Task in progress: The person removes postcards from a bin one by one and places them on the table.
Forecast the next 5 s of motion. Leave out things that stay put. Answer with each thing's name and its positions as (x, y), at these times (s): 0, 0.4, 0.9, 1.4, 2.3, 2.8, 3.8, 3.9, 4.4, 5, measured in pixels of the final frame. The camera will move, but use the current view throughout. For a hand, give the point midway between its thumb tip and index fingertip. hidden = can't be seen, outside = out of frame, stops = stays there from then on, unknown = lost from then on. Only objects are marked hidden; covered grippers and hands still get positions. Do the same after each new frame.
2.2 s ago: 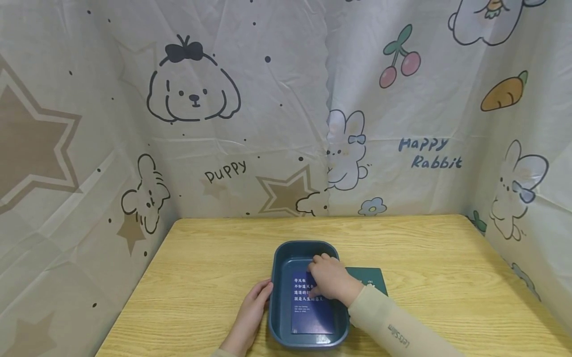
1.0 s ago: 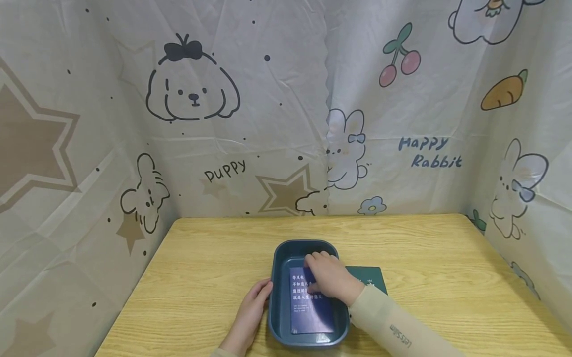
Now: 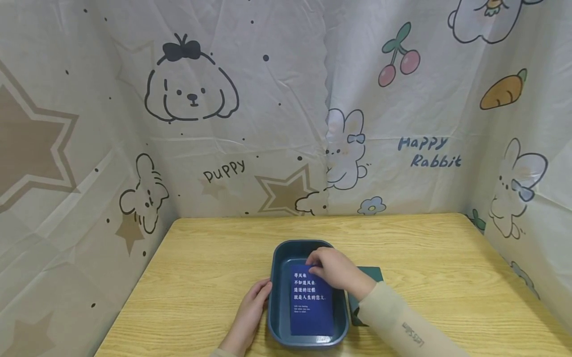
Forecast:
blue postcard with white text: (312, 298) (312, 298) (315, 278) (336, 272) (369, 280) (372, 288) (370, 292) stops
right hand: (302, 265) (302, 263) (315, 245) (331, 237) (354, 247) (355, 255) (353, 260) stops

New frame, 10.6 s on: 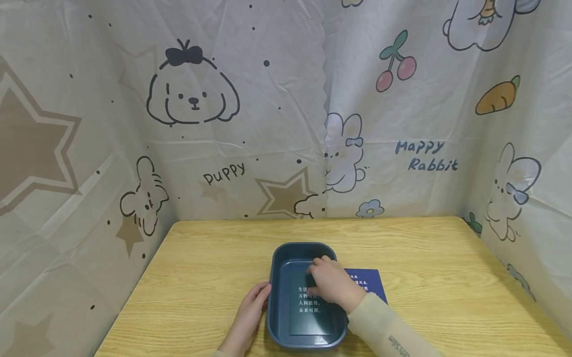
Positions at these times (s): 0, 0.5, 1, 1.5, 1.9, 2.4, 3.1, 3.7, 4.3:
green postcard with four lines of small white text: (311, 303) (311, 303) (311, 303) (311, 303) (310, 304) (308, 300) (310, 279) (343, 271) (367, 278)
right hand: (300, 279) (301, 280) (301, 281) (301, 279) (300, 276) (299, 268) (309, 245) (340, 237) (356, 245)

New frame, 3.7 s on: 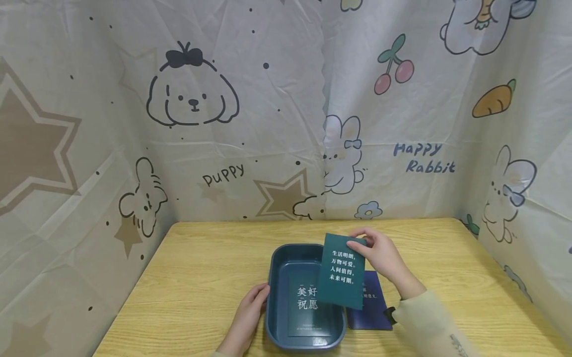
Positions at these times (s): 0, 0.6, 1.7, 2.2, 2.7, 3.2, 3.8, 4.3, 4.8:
green postcard with four lines of small white text: (341, 272) (366, 279) (366, 295) stops
right hand: (339, 238) (354, 246) (353, 263) (352, 264) (352, 266) stops

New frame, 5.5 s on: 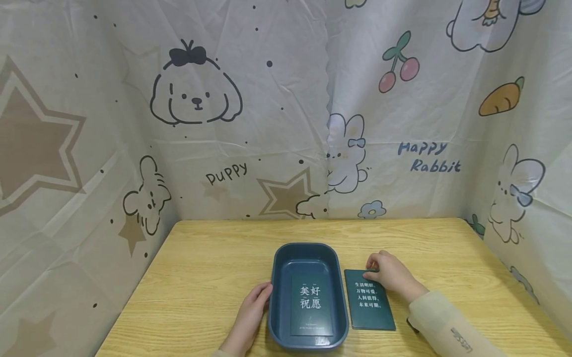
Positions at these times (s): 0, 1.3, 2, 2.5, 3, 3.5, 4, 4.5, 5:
right hand: (357, 269) (330, 259) (300, 268) (297, 277) (301, 280) (301, 281) (301, 281) (300, 280) (299, 273)

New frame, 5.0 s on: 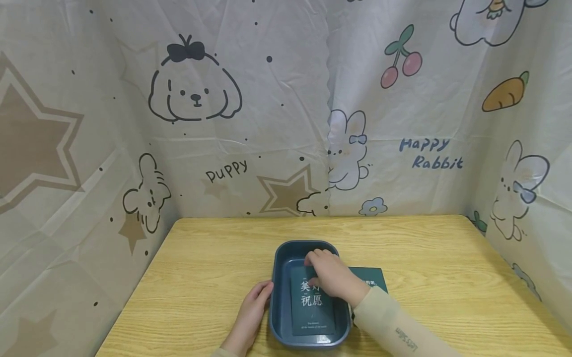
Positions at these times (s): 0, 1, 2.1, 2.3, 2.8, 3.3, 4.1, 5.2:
green postcard with four large white characters: (313, 300) (312, 299) (352, 274) (362, 275) (373, 284) (372, 291) stops
right hand: (300, 271) (301, 263) (341, 240) (349, 242) (357, 252) (354, 259) (354, 262) (355, 265)

